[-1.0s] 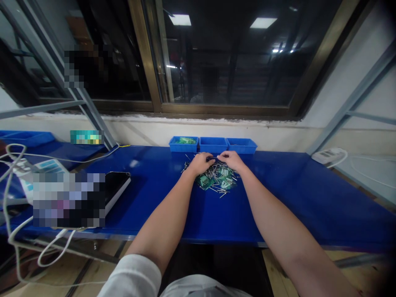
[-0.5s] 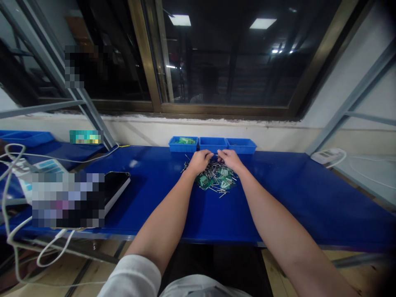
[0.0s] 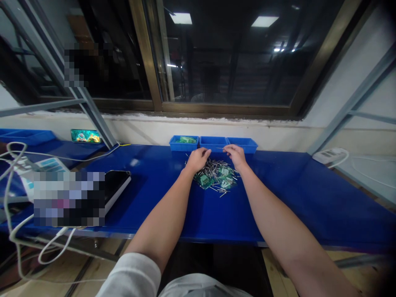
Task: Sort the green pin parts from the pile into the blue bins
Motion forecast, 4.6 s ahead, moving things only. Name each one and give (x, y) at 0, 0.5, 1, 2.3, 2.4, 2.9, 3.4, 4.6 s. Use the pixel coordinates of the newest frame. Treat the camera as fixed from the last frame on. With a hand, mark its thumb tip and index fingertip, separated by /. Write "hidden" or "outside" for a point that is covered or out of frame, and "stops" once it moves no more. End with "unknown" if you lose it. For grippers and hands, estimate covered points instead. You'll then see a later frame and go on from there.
small metal pin: hidden hidden hidden (215, 156) (215, 156) (216, 154) (222, 148) hidden
left hand: (211, 152)/(210, 153) (207, 154)/(208, 153) (213, 164)/(211, 158) (213, 156)/(213, 161) (213, 156)/(212, 161) (213, 153)/(212, 162) (209, 151)/(209, 154) (212, 162)/(212, 160)
right hand: (225, 148)/(224, 149) (226, 152)/(233, 138) (216, 164)/(216, 162) (215, 154)/(218, 155) (215, 154)/(218, 156) (216, 153)/(217, 154) (222, 152)/(223, 148) (215, 161)/(215, 161)

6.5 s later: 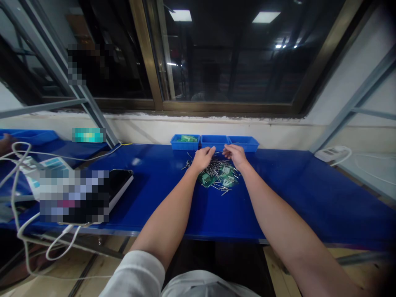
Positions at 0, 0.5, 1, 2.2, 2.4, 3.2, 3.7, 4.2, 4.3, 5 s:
small metal pin: (223, 149) (234, 145) hidden hidden hidden hidden hidden hidden hidden hidden
small metal pin: hidden hidden hidden hidden hidden (218, 153) (230, 144) hidden hidden hidden
left hand: (215, 148)/(214, 156) (205, 149)/(205, 148) (202, 151)/(204, 148) (213, 158)/(210, 155) (217, 158)/(217, 157) (214, 153)/(212, 159) (206, 150)/(208, 153) (212, 157)/(206, 155) stops
right hand: (225, 146)/(224, 151) (234, 146)/(233, 144) (233, 149)/(233, 142) (219, 154)/(220, 158) (217, 153)/(221, 160) (221, 152)/(220, 153) (233, 146)/(231, 143) (235, 151)/(235, 141) (235, 151)/(234, 143) (225, 158)/(224, 153)

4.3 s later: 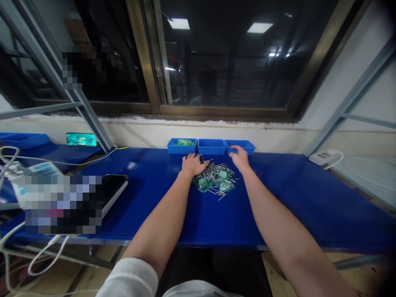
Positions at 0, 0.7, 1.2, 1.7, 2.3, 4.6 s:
left hand: (209, 161)/(201, 157) (210, 161)/(202, 156) (204, 161)/(203, 162) (207, 160)/(205, 159) (212, 158)/(214, 161) (205, 158)/(206, 155)
right hand: (231, 155)/(230, 147) (222, 162)/(220, 157) (219, 166)/(218, 165) (218, 160)/(217, 161) (214, 158)/(216, 159) (221, 161)/(221, 163)

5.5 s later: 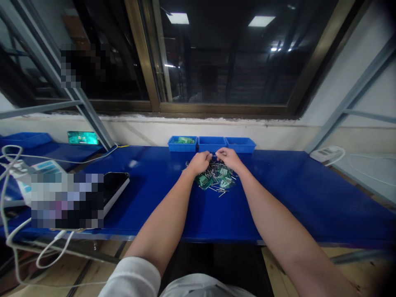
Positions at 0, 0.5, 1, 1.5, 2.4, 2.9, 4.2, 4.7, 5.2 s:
small metal pin: (215, 154) (227, 145) hidden hidden hidden hidden hidden hidden hidden
left hand: (212, 155)/(211, 161) (209, 152)/(210, 153) (208, 156)/(207, 153) (212, 165)/(213, 165) (211, 157)/(212, 158) (211, 153)/(211, 157) (207, 155)/(207, 155) (207, 164)/(208, 164) (208, 155)/(210, 156)
right hand: (216, 154)/(216, 156) (226, 148)/(225, 146) (226, 151)/(228, 142) (217, 164)/(217, 164) (215, 159)/(214, 160) (214, 156)/(215, 155) (225, 151)/(228, 140) (215, 163)/(213, 158) (212, 160)/(210, 157)

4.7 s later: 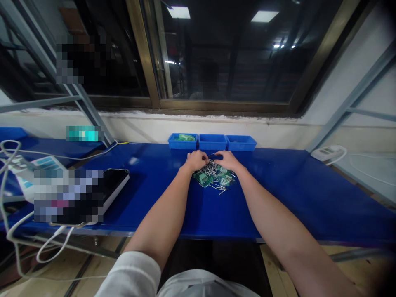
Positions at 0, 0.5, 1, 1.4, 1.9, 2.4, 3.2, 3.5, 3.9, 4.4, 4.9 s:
small metal pin: hidden hidden (213, 150) (213, 150) (220, 147) hidden hidden hidden hidden hidden hidden
small metal pin: hidden hidden hidden hidden hidden hidden hidden hidden (212, 154) (214, 151) (229, 141)
left hand: (207, 161)/(208, 161) (209, 153)/(210, 154) (210, 150)/(211, 150) (211, 151)/(212, 153) (210, 150)/(211, 151) (206, 153)/(207, 151) (206, 161)/(208, 161) (209, 156)/(210, 158) (211, 155)/(212, 155) (211, 150)/(209, 157) (207, 149)/(207, 151)
right hand: (215, 161)/(214, 156) (212, 158)/(210, 154) (214, 148)/(214, 156) (215, 146)/(215, 154) (222, 144)/(221, 147) (228, 142)/(230, 135) (214, 158)/(213, 152) (213, 157)/(211, 157) (214, 153)/(214, 159) (217, 148)/(217, 151) (229, 142)/(229, 141)

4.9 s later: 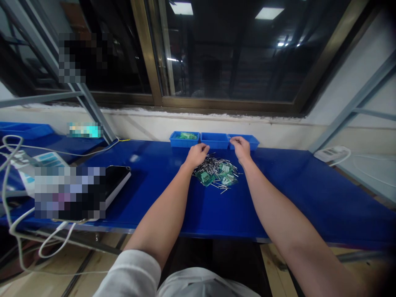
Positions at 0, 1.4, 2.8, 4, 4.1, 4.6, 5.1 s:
small metal pin: hidden (212, 152) (225, 144) hidden hidden hidden hidden
left hand: (209, 147)/(208, 149) (213, 152)/(211, 155) (208, 148)/(209, 148) (209, 159)/(207, 158) (209, 161)/(209, 160) (209, 161)/(210, 161) (213, 158)/(213, 157)
right hand: (231, 141)/(231, 140) (214, 155)/(211, 155) (225, 146)/(224, 143) (220, 154)/(220, 150) (215, 159)/(215, 155) (214, 162)/(213, 159) (214, 153)/(217, 152)

